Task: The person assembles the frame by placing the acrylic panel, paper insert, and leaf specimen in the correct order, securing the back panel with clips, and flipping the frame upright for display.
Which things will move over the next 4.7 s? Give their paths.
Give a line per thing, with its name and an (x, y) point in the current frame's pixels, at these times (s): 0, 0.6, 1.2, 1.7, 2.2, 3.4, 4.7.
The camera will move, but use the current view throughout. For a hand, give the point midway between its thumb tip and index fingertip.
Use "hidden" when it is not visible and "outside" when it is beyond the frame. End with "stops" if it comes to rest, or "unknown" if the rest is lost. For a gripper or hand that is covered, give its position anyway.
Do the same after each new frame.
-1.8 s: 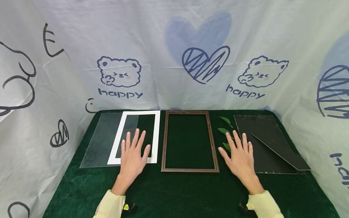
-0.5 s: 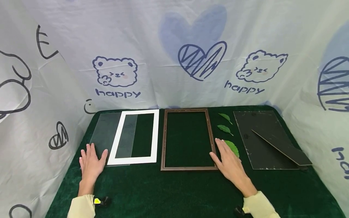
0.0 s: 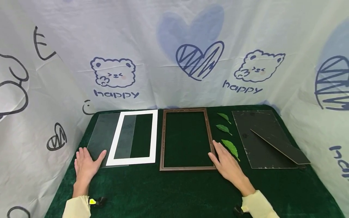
clear acrylic panel: (110, 139) (110, 139) (109, 139) (108, 140) (107, 141) (109, 144) (126, 142)
left hand: (98, 148) (97, 149) (96, 148) (94, 149) (89, 150) (92, 153) (107, 148)

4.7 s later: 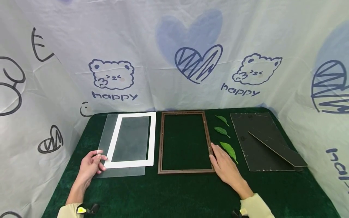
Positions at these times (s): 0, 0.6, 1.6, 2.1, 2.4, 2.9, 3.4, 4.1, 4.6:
clear acrylic panel: (124, 144) (129, 143) (131, 142) (135, 142) (135, 141) (141, 141) (148, 141) (153, 140) (156, 140)
left hand: (105, 151) (109, 151) (112, 149) (116, 148) (116, 147) (122, 147) (127, 145) (133, 144) (136, 144)

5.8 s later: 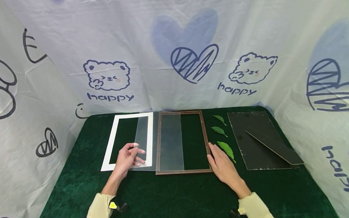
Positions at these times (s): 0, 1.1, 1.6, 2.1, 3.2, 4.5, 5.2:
clear acrylic panel: (159, 140) (168, 140) (173, 140) (176, 141) (182, 142) stops
left hand: (139, 145) (149, 145) (153, 144) (157, 146) (160, 145) (161, 147) (162, 151)

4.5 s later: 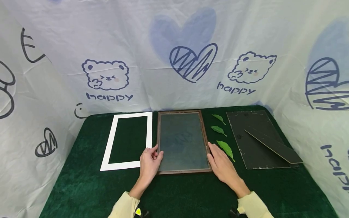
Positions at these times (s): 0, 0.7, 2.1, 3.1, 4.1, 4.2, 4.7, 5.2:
left hand: (160, 146) (161, 150) (160, 146) (162, 148) (159, 147) (159, 147) (154, 144) (135, 138)

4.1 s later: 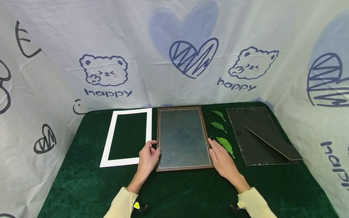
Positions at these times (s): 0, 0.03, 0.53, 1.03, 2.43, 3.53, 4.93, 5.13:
left hand: (158, 143) (158, 144) (154, 141) (135, 134) (118, 139) (110, 140) (109, 139) (108, 137)

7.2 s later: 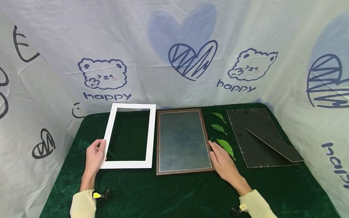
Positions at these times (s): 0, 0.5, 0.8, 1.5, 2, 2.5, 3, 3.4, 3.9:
white paper mat insert: (130, 134) (138, 132) (141, 133) (152, 137) (156, 137) (161, 137) (170, 138) (176, 139) (181, 140)
left hand: (109, 140) (115, 138) (120, 137) (131, 139) (135, 140) (139, 141) (148, 143) (153, 143) (157, 145)

